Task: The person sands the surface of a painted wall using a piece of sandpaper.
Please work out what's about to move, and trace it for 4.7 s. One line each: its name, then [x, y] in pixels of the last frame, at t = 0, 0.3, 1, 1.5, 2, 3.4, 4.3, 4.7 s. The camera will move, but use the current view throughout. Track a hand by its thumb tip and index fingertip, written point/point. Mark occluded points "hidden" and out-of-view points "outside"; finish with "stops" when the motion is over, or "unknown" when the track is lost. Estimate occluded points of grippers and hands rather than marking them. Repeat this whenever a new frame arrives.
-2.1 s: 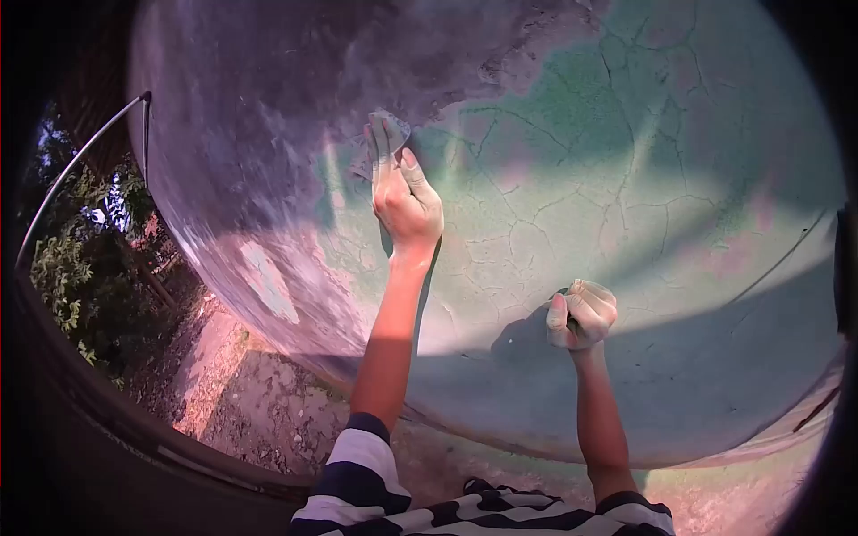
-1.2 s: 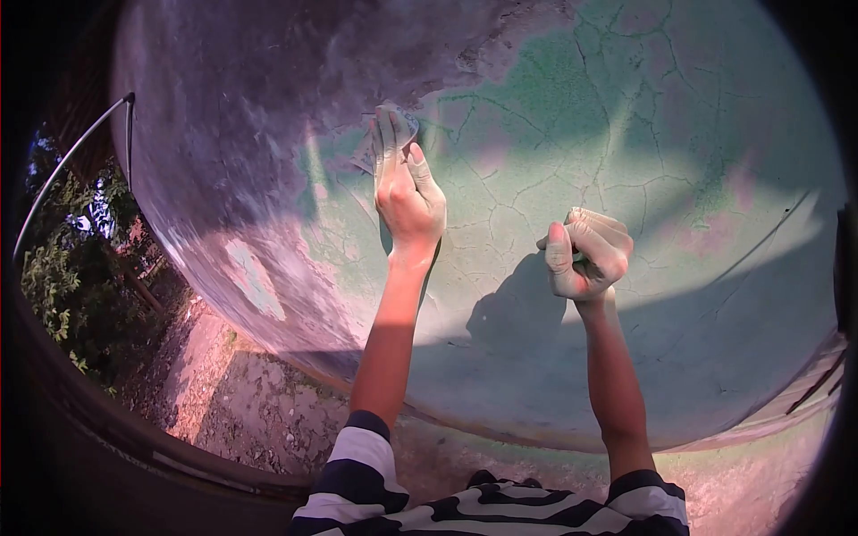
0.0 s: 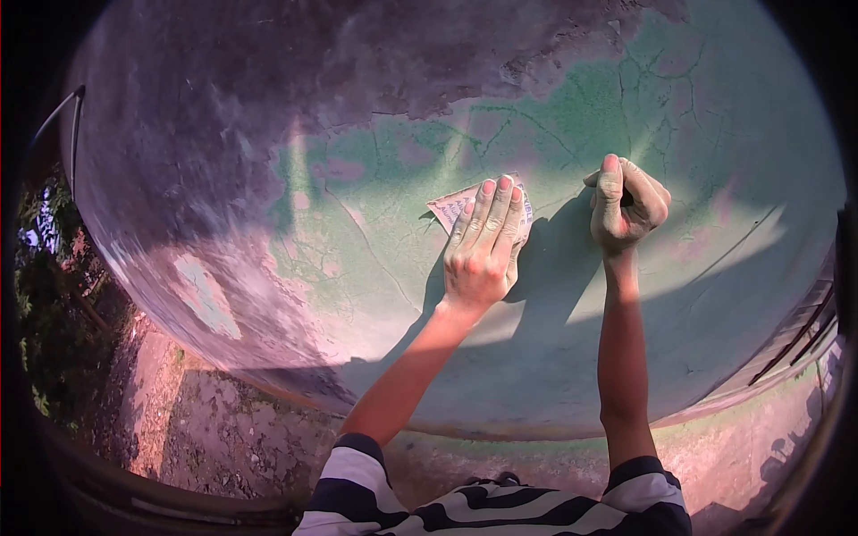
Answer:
piece of sandpaper with printed backing: [480, 210] [391, 156] [517, 188] [579, 182] [610, 141] [588, 106] [608, 63] [627, 77]
left hand: [506, 220]/[499, 179] [436, 159]/[411, 125] [556, 207]/[548, 165] [607, 198]/[594, 155] [629, 161]/[613, 118] [611, 127]/[600, 81] [639, 89]/[629, 39] [655, 103]/[650, 56]
right hand: [604, 155]/[593, 179] [620, 157]/[609, 188] [664, 156]/[649, 186] [700, 191]/[700, 221] [700, 209]/[707, 230] [711, 149]/[713, 179] unknown

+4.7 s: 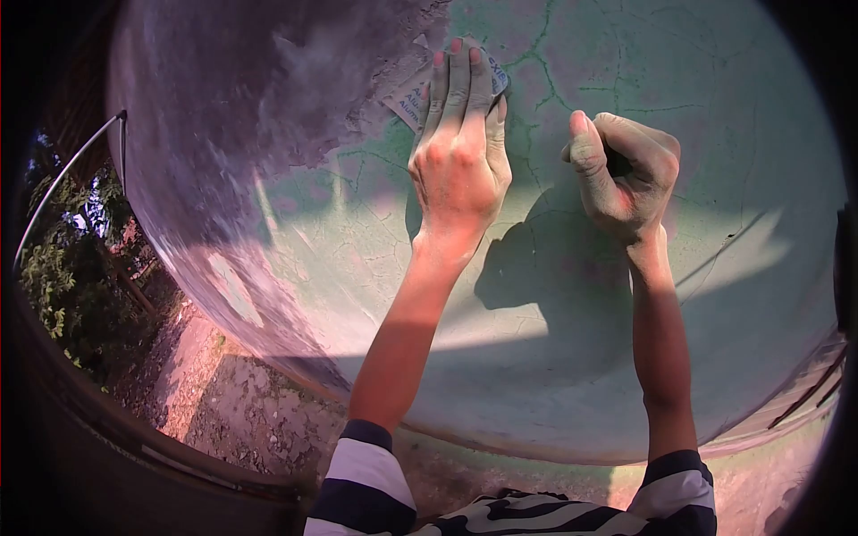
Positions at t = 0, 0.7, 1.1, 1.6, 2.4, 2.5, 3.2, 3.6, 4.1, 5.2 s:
piece of sandpaper with printed backing: [449, 87] [454, 84] [452, 61] [555, 131] [590, 154] [597, 156] [593, 266] [599, 277] [598, 270] [613, 200]
left hand: [502, 101]/[479, 50] [505, 106]/[490, 53] [515, 73]/[488, 22] [590, 167]/[593, 109] [620, 192]/[618, 131] [615, 190]/[617, 122] [606, 280]/[610, 235] [624, 286]/[607, 249] [608, 289]/[615, 246] [642, 224]/[636, 175]
right hand: [565, 118]/[592, 163] [623, 15]/[629, 54] [612, 37]/[631, 76] [706, 50]/[700, 75] [723, 139]/[728, 162] [726, 139]/[728, 162] [730, 146]/[735, 174] [731, 149]/[735, 180] [723, 145]/[731, 173] [730, 142]/[736, 179]

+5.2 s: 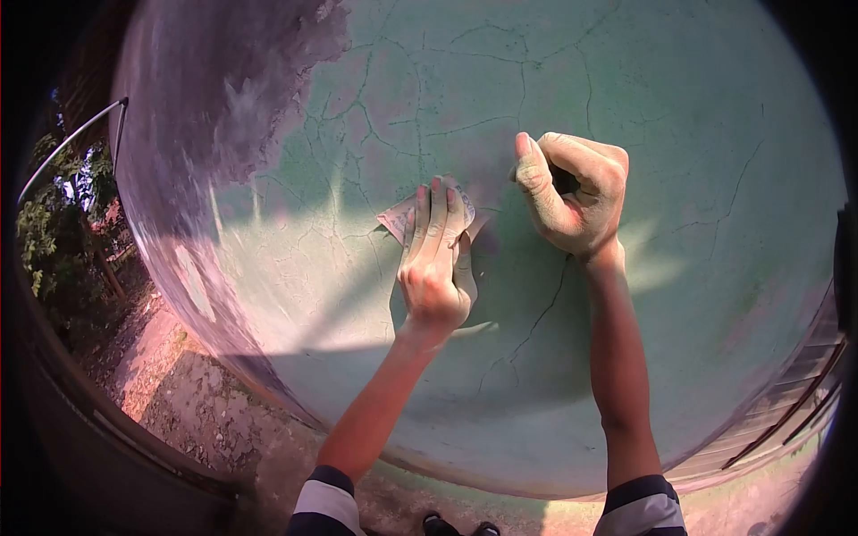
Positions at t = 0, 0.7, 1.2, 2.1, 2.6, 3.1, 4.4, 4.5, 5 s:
piece of sandpaper with printed backing: [426, 214] [418, 177] [420, 207] [411, 211] [433, 231] [429, 203] [494, 178] [435, 203] [396, 214]
left hand: [461, 236]/[454, 191] [456, 195]/[443, 151] [468, 224]/[447, 174] [412, 255]/[417, 221] [337, 12]/outside [352, 13]/outside [341, 44]/[345, 33] [333, 60]/[335, 50] [309, 65]/[318, 46]
right hand: [515, 141]/[542, 180] [521, 147]/[546, 188] [498, 249]/[504, 267] [418, 236]/[427, 195] [427, 249]/[444, 224] [382, 219]/[451, 203] [454, 211]/[487, 178] [400, 231]/[425, 197] [368, 247]/[383, 204]

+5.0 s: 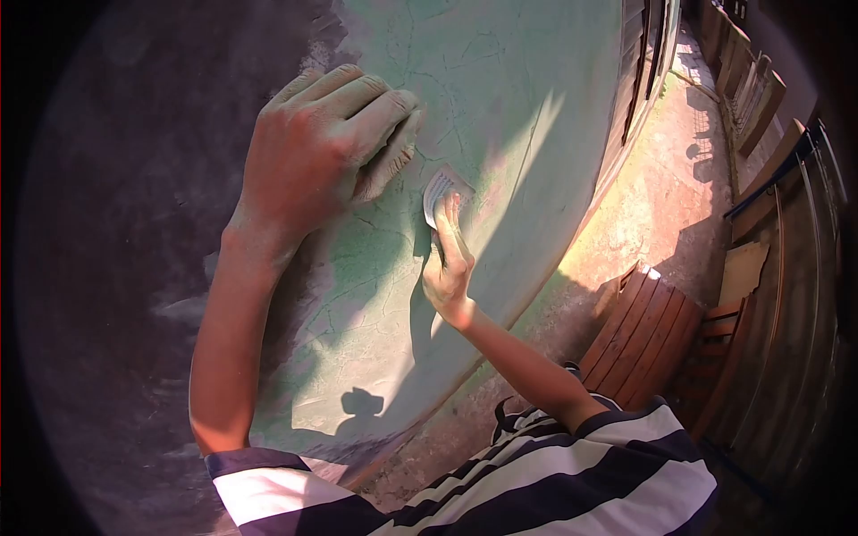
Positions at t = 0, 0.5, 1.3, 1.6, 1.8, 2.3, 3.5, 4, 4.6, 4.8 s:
piece of sandpaper with printed backing: [446, 198] [464, 201] [463, 214] [473, 203] [491, 160] [505, 136] [389, 202] [377, 198] [381, 255] [379, 245]
left hand: [394, 129]/[401, 102] [409, 128]/[413, 106] [401, 124]/[401, 101] [401, 127]/[401, 105] [397, 129]/[400, 107] [400, 141]/[396, 114] [350, 139]/[329, 147] [324, 122]/[327, 125] [347, 130]/[323, 122] [351, 131]/[321, 132]
right hand: [440, 239]/[441, 200] [462, 234]/[461, 202] [460, 237]/[465, 211] [462, 233]/[468, 206] [480, 197]/[487, 165] [489, 171]/[495, 149] [383, 236]/[385, 183] [364, 242]/[380, 182] [386, 305]/[369, 262] [383, 295]/[370, 250]

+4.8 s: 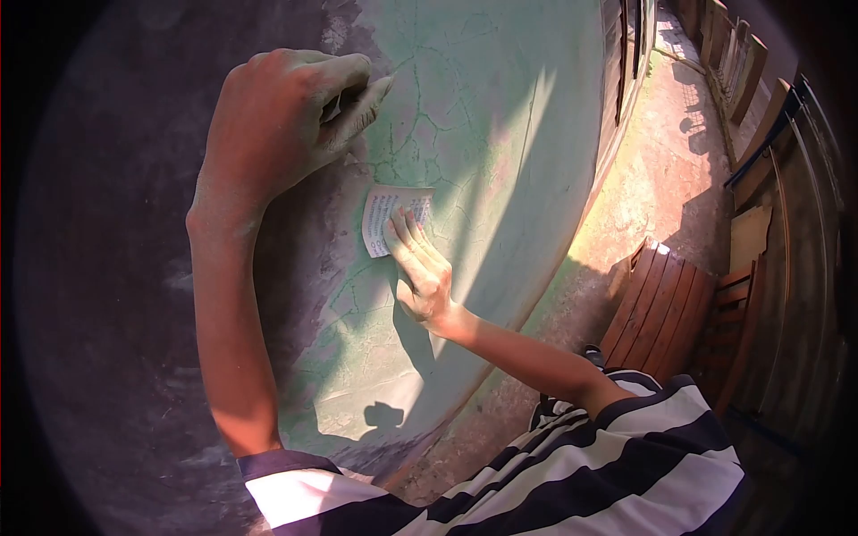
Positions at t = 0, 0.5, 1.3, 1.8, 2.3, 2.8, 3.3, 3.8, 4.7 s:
piece of sandpaper with printed backing: [397, 220] [392, 177] [383, 230] [398, 187] [431, 140] [404, 128] [404, 128] [414, 55] outside
left hand: [371, 91]/[342, 94] [376, 85]/[341, 93] [358, 71]/[323, 81] [349, 73]/[316, 90] [354, 74]/[326, 88] [349, 79]/[334, 84] [349, 86]/[334, 85] [352, 81]/[323, 89] [360, 61]/[348, 16]
right hand: [404, 271]/[388, 223] [398, 244]/[378, 190] [409, 274]/[376, 238] [414, 242]/[392, 195] [439, 213]/[429, 157] [406, 217]/[392, 150] [400, 222]/[386, 161] [419, 149]/[396, 91] outside

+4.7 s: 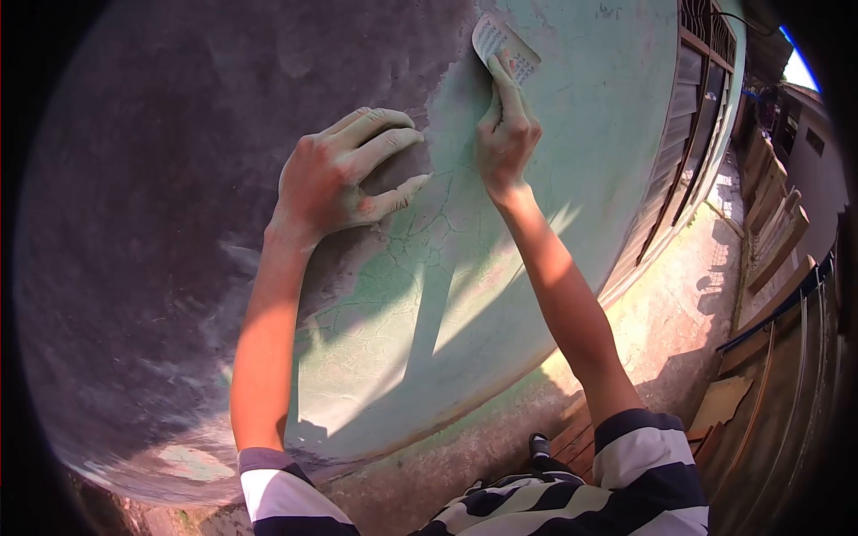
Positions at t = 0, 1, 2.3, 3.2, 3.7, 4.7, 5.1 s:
piece of sandpaper with printed backing: [504, 50] [482, 135] [496, 154] [507, 166] [497, 202] [498, 245] [503, 239]
left hand: [409, 173]/[413, 139] [461, 170]/[461, 142] [505, 168]/[509, 133] [516, 189]/[513, 155] [518, 210]/[501, 189] [514, 244]/[495, 241] [517, 235]/[498, 231]
right hand: [494, 101]/[496, 57] [498, 169]/[471, 143] outside outside outside [437, 144]/[415, 146] [445, 165]/[430, 166]

